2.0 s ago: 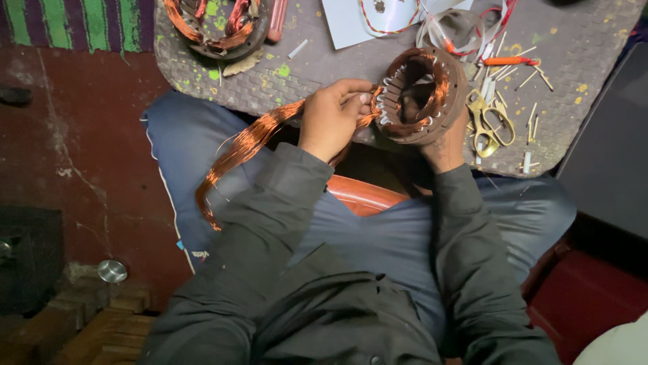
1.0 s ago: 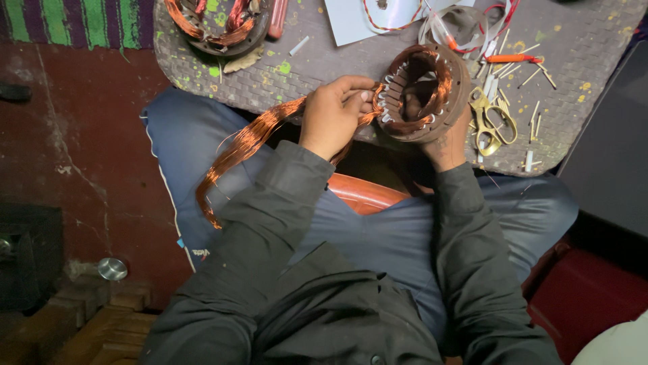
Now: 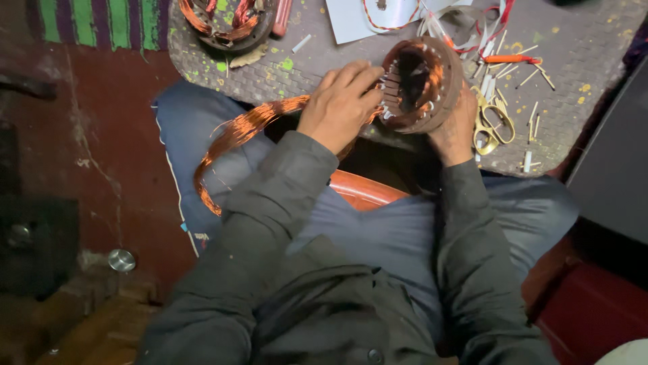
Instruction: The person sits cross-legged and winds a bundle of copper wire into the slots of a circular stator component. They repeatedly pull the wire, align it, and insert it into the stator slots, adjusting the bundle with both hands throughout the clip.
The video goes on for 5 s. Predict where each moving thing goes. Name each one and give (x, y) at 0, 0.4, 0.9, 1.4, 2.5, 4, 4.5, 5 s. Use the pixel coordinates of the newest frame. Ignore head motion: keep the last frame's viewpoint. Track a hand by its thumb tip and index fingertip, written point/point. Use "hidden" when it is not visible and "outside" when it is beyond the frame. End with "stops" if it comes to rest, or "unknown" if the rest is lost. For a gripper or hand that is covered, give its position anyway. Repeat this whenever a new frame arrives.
looped bundle of copper wire: (246, 126) (237, 116) stops
left hand: (371, 104)/(375, 94) (370, 104)/(374, 96) (373, 102)/(381, 97) (372, 104)/(379, 98) (380, 71)/(396, 33) (375, 69)/(392, 35) stops
right hand: (420, 91)/(431, 72) (450, 85)/(445, 76) (476, 75)/(452, 79) (471, 80)/(457, 81) (434, 89)/(435, 77) (424, 88)/(430, 78) (417, 96)/(424, 83) (417, 99)/(424, 91)

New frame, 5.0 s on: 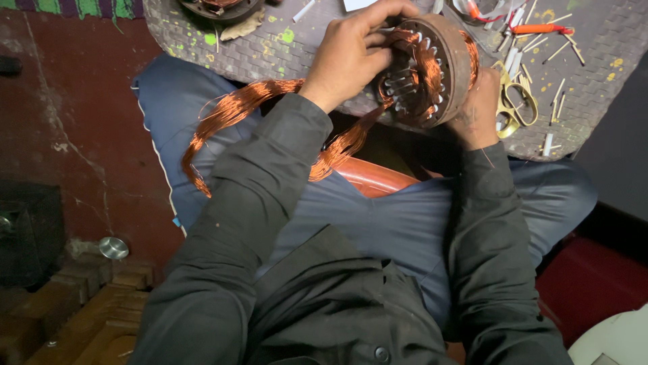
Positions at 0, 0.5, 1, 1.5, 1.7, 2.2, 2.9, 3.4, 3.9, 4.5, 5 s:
looped bundle of copper wire: (236, 104) (235, 105) (240, 113) (241, 119) (240, 119) (246, 120) (327, 192) (347, 201) (363, 201) stops
left hand: (388, 51)/(413, 11) (387, 53)/(411, 12) (364, 66)/(362, 50) (382, 85)/(381, 90) (381, 85)/(382, 90) (380, 91)/(378, 86) (381, 95)/(382, 89) (392, 83)/(390, 73) (380, 88)/(381, 89) (383, 89)/(383, 92) (381, 96)/(382, 98)
right hand: (433, 85)/(441, 75) (479, 63)/(483, 46) (475, 66)/(465, 46) (490, 58)/(471, 40) (490, 58)/(471, 39) (490, 59)/(474, 39) (486, 58)/(472, 41) (487, 57)/(471, 42) (484, 57)/(468, 41) (445, 83)/(465, 47) (430, 87)/(465, 53)

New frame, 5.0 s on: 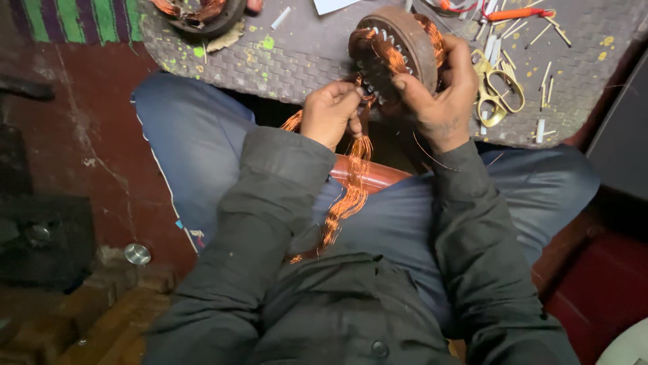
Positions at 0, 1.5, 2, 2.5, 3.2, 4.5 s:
round metal stator with copper windings: (395, 58) (406, 58) (408, 55) (408, 55) (404, 59) (407, 54)
looped bundle of copper wire: (352, 197) (339, 195) (345, 197) (345, 197) (347, 198) (352, 198)
left hand: (360, 91)/(363, 93) (363, 88)/(362, 85) (358, 84)/(350, 80) (370, 81)/(363, 77) (354, 130)/(348, 117) (361, 106)/(364, 91)
right hand: (396, 76)/(429, 40) (418, 72)/(433, 39) (415, 73)/(432, 41) (415, 74)/(432, 39) (412, 75)/(432, 40) (420, 69)/(436, 39)

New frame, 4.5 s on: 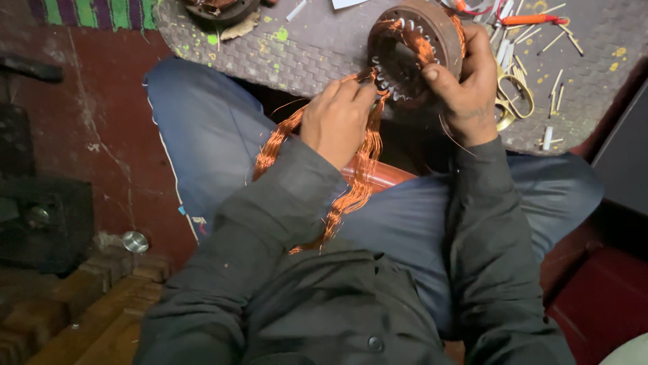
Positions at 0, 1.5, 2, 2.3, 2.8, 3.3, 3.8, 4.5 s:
looped bundle of copper wire: (355, 195) (356, 195) (363, 192) (363, 190) (373, 193) stops
left hand: (367, 103)/(371, 89) (369, 97)/(372, 88) (378, 77)/(378, 86) (383, 81)/(378, 88) (383, 80)/(369, 80) (365, 92)/(371, 80) (370, 93)/(375, 81) (360, 71)/(373, 77)

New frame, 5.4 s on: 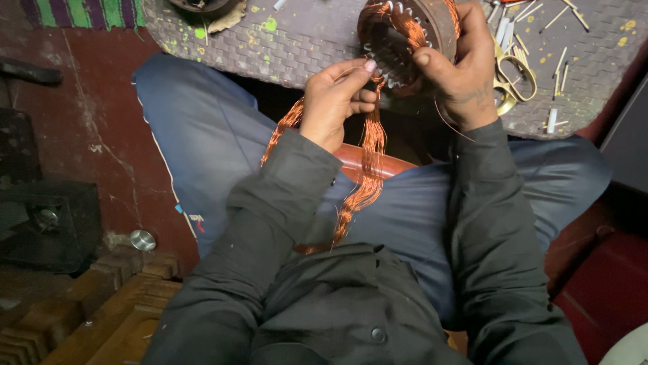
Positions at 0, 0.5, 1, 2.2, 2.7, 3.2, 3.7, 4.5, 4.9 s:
round metal stator with copper windings: (407, 43) (407, 42) (408, 45) (419, 35) (429, 40) (428, 37) (427, 35) (430, 33) (431, 31)
left hand: (368, 69)/(370, 64) (373, 66)/(370, 67) (376, 71)/(364, 70) (366, 77)/(371, 64) (374, 75)/(377, 61) (372, 78)/(378, 62) (373, 77)/(381, 61) (375, 75)/(381, 59) (384, 73)/(389, 61)
right hand: (419, 53)/(436, 12) (418, 55)/(435, 15) (419, 62)/(437, 20) (462, 23)/outside (473, 43)/(476, 17) (427, 64)/(431, 36) (416, 64)/(419, 49) (424, 59)/(430, 50) (424, 55)/(427, 52)

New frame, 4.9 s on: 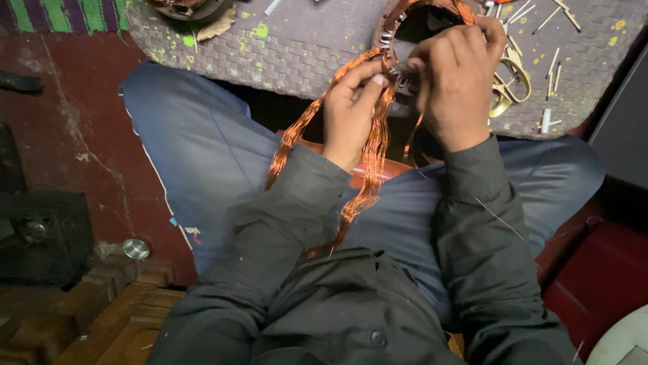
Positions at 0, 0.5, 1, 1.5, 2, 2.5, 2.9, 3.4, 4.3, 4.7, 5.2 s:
left hand: (381, 79)/(386, 66) (380, 80)/(387, 72) (381, 80)/(388, 72) (383, 87)/(384, 78) (384, 88)/(385, 81) (386, 87)/(387, 82) (386, 86)/(387, 81) (386, 85)/(384, 84) (382, 86)/(380, 85) (386, 83)/(384, 85) (385, 88)/(386, 85)
right hand: (422, 62)/(425, 59) (411, 73)/(409, 69) (409, 77)/(404, 71) (413, 73)/(412, 68) (413, 71)/(412, 71) (421, 72)/(411, 70) (424, 75)/(409, 70) (420, 75)/(405, 71) (409, 74)/(405, 67) (403, 70)/(403, 62) (414, 69)/(416, 33)

